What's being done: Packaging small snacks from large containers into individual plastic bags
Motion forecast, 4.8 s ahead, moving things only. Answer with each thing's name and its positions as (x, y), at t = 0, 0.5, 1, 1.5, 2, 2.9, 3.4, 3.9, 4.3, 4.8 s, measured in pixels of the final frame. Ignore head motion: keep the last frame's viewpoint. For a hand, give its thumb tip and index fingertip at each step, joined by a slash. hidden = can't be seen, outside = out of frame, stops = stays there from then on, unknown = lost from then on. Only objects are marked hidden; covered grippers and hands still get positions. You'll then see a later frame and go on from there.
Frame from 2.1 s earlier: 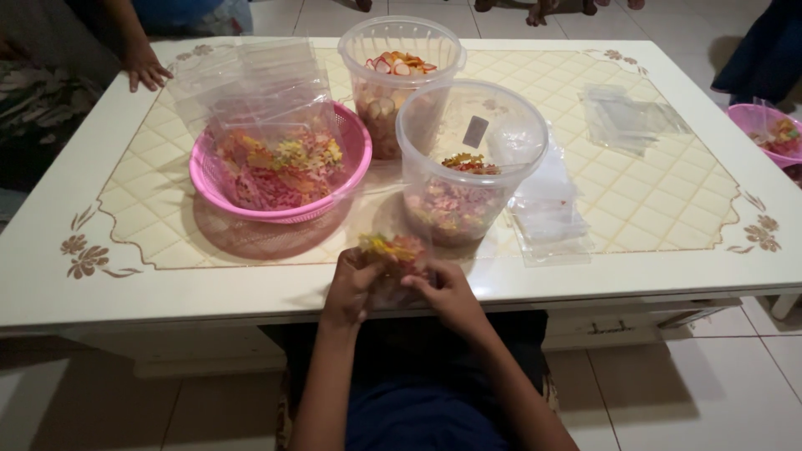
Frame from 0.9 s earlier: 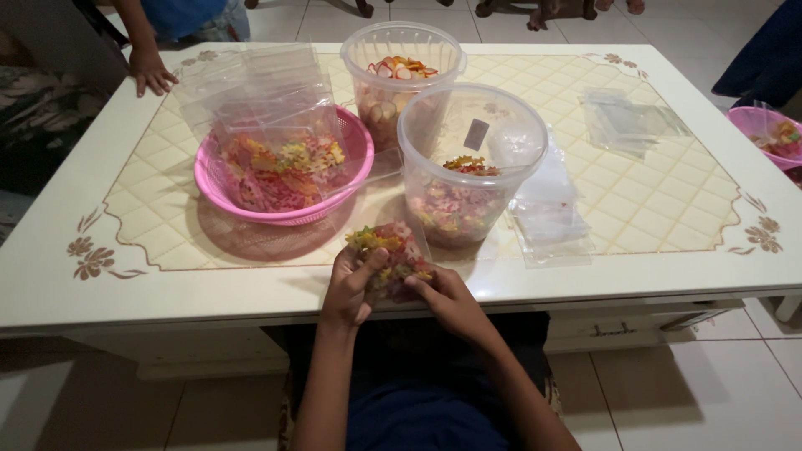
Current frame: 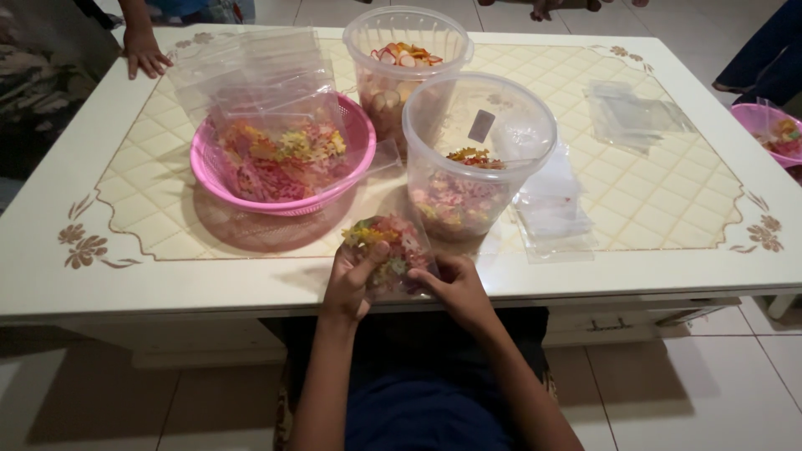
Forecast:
small clear plastic bag of colorful snacks: (388, 246) (395, 243) (403, 247) (411, 249) (412, 246) (405, 246) (402, 249) (402, 253) (401, 252) (399, 245)
left hand: (388, 244)/(382, 222) (408, 256)/(404, 240) (414, 260)/(413, 264) (428, 276)/(431, 244) (415, 257)/(421, 252) (406, 252)/(414, 249) (420, 254)/(419, 261) (427, 265)/(422, 260) (416, 242)/(416, 258) (412, 261)/(412, 227)

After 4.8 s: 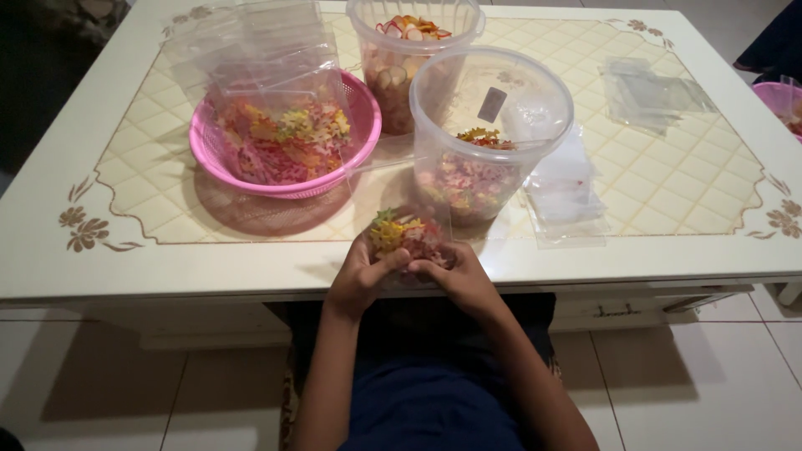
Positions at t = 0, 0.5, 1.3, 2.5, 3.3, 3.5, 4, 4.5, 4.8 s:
small clear plastic bag of colorful snacks: (403, 231) (407, 223) (403, 234) (406, 234) (376, 251) (348, 234) (372, 162) (370, 151) (372, 147)
metal spoon: hidden hidden (519, 145) (519, 145) (485, 142) (478, 142) (464, 141) (465, 137) (466, 135)
left hand: (417, 247)/(417, 212) (412, 249)/(410, 212) (417, 237)/(419, 234) (410, 232)/(417, 238) (324, 212)/(364, 156) (354, 216)/(337, 140) (411, 168)/(381, 111) (405, 158)/(381, 107) (405, 153)/(376, 98)
right hand: (393, 265)/(425, 274) (394, 261)/(409, 261) (394, 256)/(416, 266) (408, 252)/(419, 257) (412, 267)/(407, 250) (466, 239)/(477, 201) (463, 153)/(470, 153) (455, 146)/(460, 149) (469, 124)/(485, 125)

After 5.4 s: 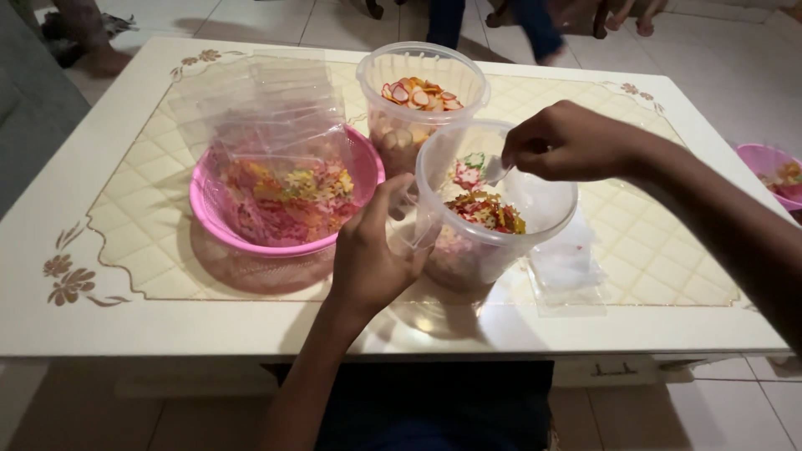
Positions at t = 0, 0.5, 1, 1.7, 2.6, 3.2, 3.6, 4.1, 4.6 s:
small clear plastic bag of colorful snacks: (411, 222) (421, 222) (406, 221) (394, 226) (419, 236) (394, 283) (414, 271) (394, 263) (401, 273)
metal spoon: (486, 172) (447, 185) (498, 169) hidden hidden hidden hidden (541, 223) (541, 223)
left hand: (440, 230)/(413, 175) (440, 234)/(413, 179) (438, 227)/(416, 180) (427, 230)/(404, 180) (441, 235)/(410, 184) (343, 223)/(396, 158) (396, 245)/(408, 187) (401, 275)/(397, 265) (402, 278)/(402, 276)
right hand: (513, 163)/(521, 171) (483, 181)/(500, 192) (500, 159)/(519, 170) (458, 211)/(473, 207) (474, 191)/(488, 194) (488, 179)/(490, 188) (404, 312)/(414, 297) (383, 316)/(394, 302) (385, 313)/(397, 303)

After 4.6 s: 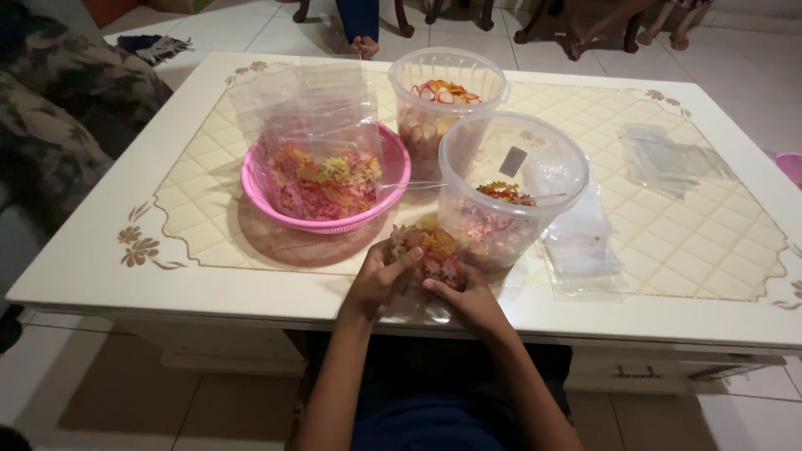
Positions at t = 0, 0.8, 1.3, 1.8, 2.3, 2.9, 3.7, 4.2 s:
small clear plastic bag of colorful snacks: (422, 248) (425, 248) (417, 248) (408, 253) (419, 254) (417, 254) (410, 260) (409, 255)
left hand: (423, 251)/(423, 251) (429, 263)/(427, 267) (431, 270)/(425, 254) (414, 250)/(408, 237) (418, 268)/(413, 267) (418, 258)/(407, 261) (424, 276)/(410, 253) (423, 268)/(412, 255)
right hand: (407, 283)/(418, 277) (419, 289)/(419, 283) (428, 272)/(437, 296) (413, 293)/(422, 290) (411, 290)/(422, 290) (412, 296)/(421, 288) (409, 304)/(424, 304) (419, 298)/(431, 298)

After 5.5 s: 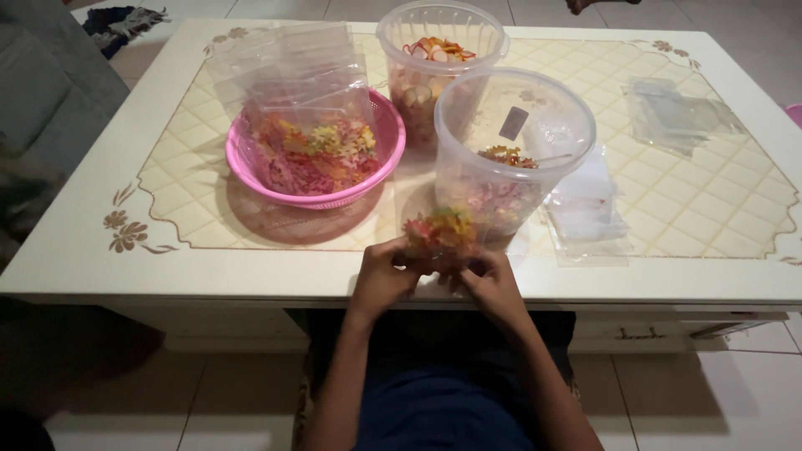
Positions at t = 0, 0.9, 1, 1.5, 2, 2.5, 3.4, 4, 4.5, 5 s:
small clear plastic bag of colorful snacks: (439, 231) (435, 243) (436, 242) (437, 243) (436, 250) (422, 245) (425, 239) (427, 238) (428, 250) (440, 228)
left hand: (429, 265)/(425, 268) (446, 266)/(438, 265) (450, 264)/(441, 263) (451, 264)/(449, 259) (429, 246)/(432, 262) (419, 235)/(419, 243) (414, 221)/(410, 253) (419, 232)/(419, 245) (436, 264)/(431, 266) (441, 243)/(437, 224)
right hand: (446, 271)/(446, 273) (443, 268)/(463, 280) (433, 265)/(448, 277) (436, 263)/(451, 271) (433, 269)/(447, 277) (424, 297)/(436, 284) (426, 296)/(445, 292) (432, 284)/(454, 292) (426, 309)/(444, 299) (429, 270)/(443, 272)

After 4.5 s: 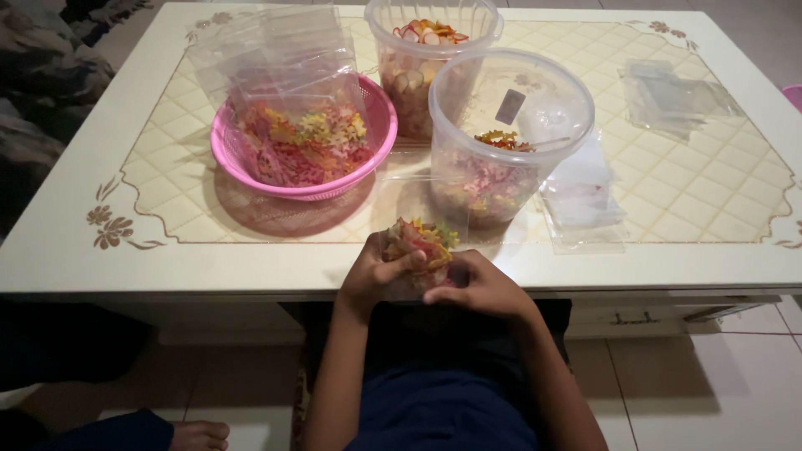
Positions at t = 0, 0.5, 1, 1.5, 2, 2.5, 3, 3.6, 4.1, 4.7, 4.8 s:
small clear plastic bag of colorful snacks: (422, 242) (434, 219) (409, 253) (436, 228) (434, 216) (443, 223) (430, 231) (426, 247) (425, 245) (426, 236) (435, 228)
left hand: (431, 256)/(425, 258) (435, 234)/(431, 215) (427, 281)/(423, 251) (435, 262)/(433, 222) (440, 261)/(432, 251) (435, 249)/(440, 250) (438, 255)/(436, 242) (426, 254)/(421, 250) (436, 248)/(429, 230) (421, 223)/(417, 216) (439, 236)/(435, 225)
right hand: (421, 302)/(439, 291) (424, 263)/(438, 264) (433, 271)/(435, 258) (424, 264)/(442, 254) (430, 262)/(442, 260) (435, 247)/(445, 238) (431, 254)/(455, 261) (419, 269)/(429, 262) (428, 263)/(432, 254) (430, 280)/(435, 264) (433, 272)/(436, 262)

